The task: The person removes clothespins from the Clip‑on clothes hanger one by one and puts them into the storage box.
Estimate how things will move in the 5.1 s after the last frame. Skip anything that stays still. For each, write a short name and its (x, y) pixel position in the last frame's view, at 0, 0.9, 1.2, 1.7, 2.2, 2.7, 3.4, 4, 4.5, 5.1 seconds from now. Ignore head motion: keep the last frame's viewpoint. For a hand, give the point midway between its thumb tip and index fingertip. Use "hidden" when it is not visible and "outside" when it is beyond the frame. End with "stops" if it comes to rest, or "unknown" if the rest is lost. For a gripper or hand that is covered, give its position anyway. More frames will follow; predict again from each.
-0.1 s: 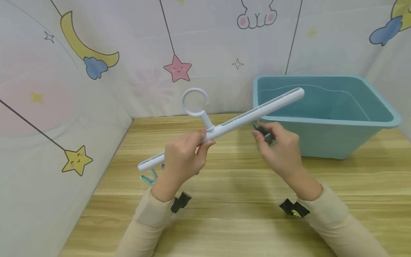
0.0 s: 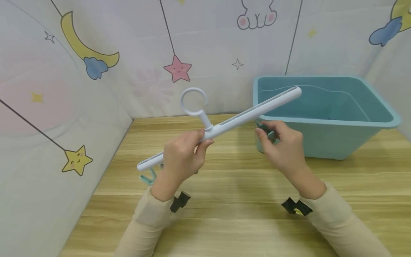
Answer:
white clip-on clothes hanger: (212, 132) (205, 129) (204, 129) (204, 130) (204, 130) (206, 131) (208, 132) (208, 132) (208, 133) (210, 135)
dark teal clothespin: (267, 132) (290, 107) (290, 103) (289, 104) (285, 108) (286, 108) hidden hidden hidden hidden
left hand: (205, 138) (198, 135) (197, 134) (197, 136) (198, 135) (200, 136) (201, 138) stops
right hand: (255, 127) (276, 103) (276, 97) (275, 96) (271, 103) (271, 107) (272, 106) (284, 103) (296, 102) (300, 103)

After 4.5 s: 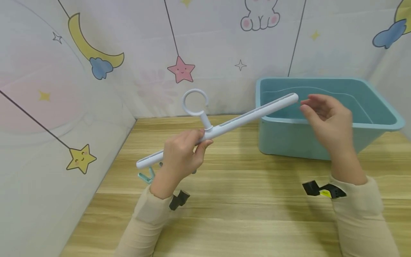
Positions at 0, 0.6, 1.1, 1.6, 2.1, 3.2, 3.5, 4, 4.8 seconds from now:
white clip-on clothes hanger: (211, 133) (213, 135) (218, 139) (226, 146) (232, 149) (238, 155) (238, 155) (238, 154) (254, 141)
light mint clothespin: (147, 176) (147, 175) (150, 174) (156, 174) (160, 174) (164, 176) (165, 175) (165, 175) (183, 161)
gray clothespin: (161, 165) (161, 164) (164, 163) (171, 165) (176, 166) (180, 168) (180, 168) (180, 167) (200, 157)
left hand: (204, 138) (206, 140) (211, 144) (218, 150) (223, 153) (229, 158) (229, 157) (229, 155) (192, 128)
right hand: (298, 103) (303, 104) (298, 110) (269, 129) (248, 143) (238, 157) (238, 157) (239, 155) (254, 142)

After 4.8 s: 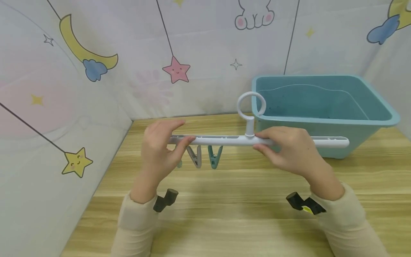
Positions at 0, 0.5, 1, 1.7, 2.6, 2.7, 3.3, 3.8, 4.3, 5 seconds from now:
white clip-on clothes hanger: (250, 141) (262, 133) (268, 128) (270, 127) (267, 129) stops
light mint clothespin: (179, 162) (184, 145) (189, 139) (190, 137) (187, 141) (187, 141) (185, 140) (184, 139) (182, 135) (182, 134)
gray clothespin: (196, 158) (205, 147) (209, 141) (211, 140) (210, 144) (210, 144) (210, 144) (210, 144) (210, 143) (211, 147)
left hand: (187, 130) (170, 119) (175, 120) (189, 128) (190, 132) (190, 132) (190, 131) (191, 131) (191, 131) (187, 132)
right hand: (250, 142) (262, 135) (269, 131) (271, 130) (268, 133) stops

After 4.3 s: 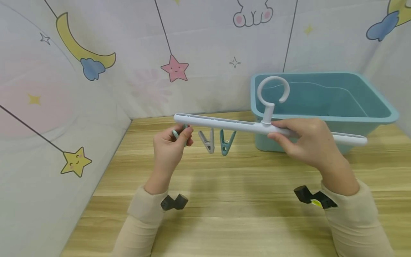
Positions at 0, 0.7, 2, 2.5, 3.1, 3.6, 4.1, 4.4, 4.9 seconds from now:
white clip-on clothes hanger: (265, 128) (265, 130) (278, 122) (284, 122) (292, 120) (297, 120) (302, 120) stops
light mint clothespin: (180, 134) (180, 133) (186, 129) (201, 119) (222, 101) (241, 95) (259, 90) (264, 90) (267, 97)
gray clothespin: (208, 142) (210, 145) (218, 135) (222, 135) (228, 134) (233, 134) (236, 134) stops
left hand: (189, 130) (185, 131) (194, 126) (209, 120) (228, 105) (248, 99) (266, 94) (269, 93) (272, 94)
right hand: (266, 132) (265, 132) (279, 127) (285, 126) (293, 125) (300, 126) (304, 126) stops

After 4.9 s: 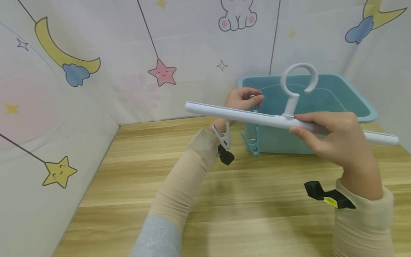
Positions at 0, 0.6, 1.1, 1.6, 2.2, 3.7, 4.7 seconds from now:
left hand: (258, 96) (256, 97) (245, 100) (230, 103) (220, 113) (223, 126) (222, 129)
right hand: (289, 126) (289, 127) (289, 127) (288, 126) (290, 125) (285, 125) (281, 126)

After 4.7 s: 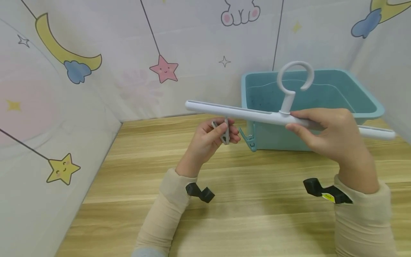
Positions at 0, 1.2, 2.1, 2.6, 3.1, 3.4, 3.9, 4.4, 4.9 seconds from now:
white clip-on clothes hanger: (284, 119) (284, 118) (284, 118) (283, 119) (282, 118) (281, 116) (281, 115) (286, 113) (291, 111)
gray clothespin: (223, 133) (222, 131) (218, 129) (217, 126) (219, 125) (218, 124) stops
left hand: (225, 126) (224, 124) (224, 122) (225, 121) (224, 119) (221, 118) (222, 117) stops
right hand: (285, 124) (285, 123) (283, 122) (284, 123) (283, 122) (282, 121) (282, 119) (287, 117) (291, 116)

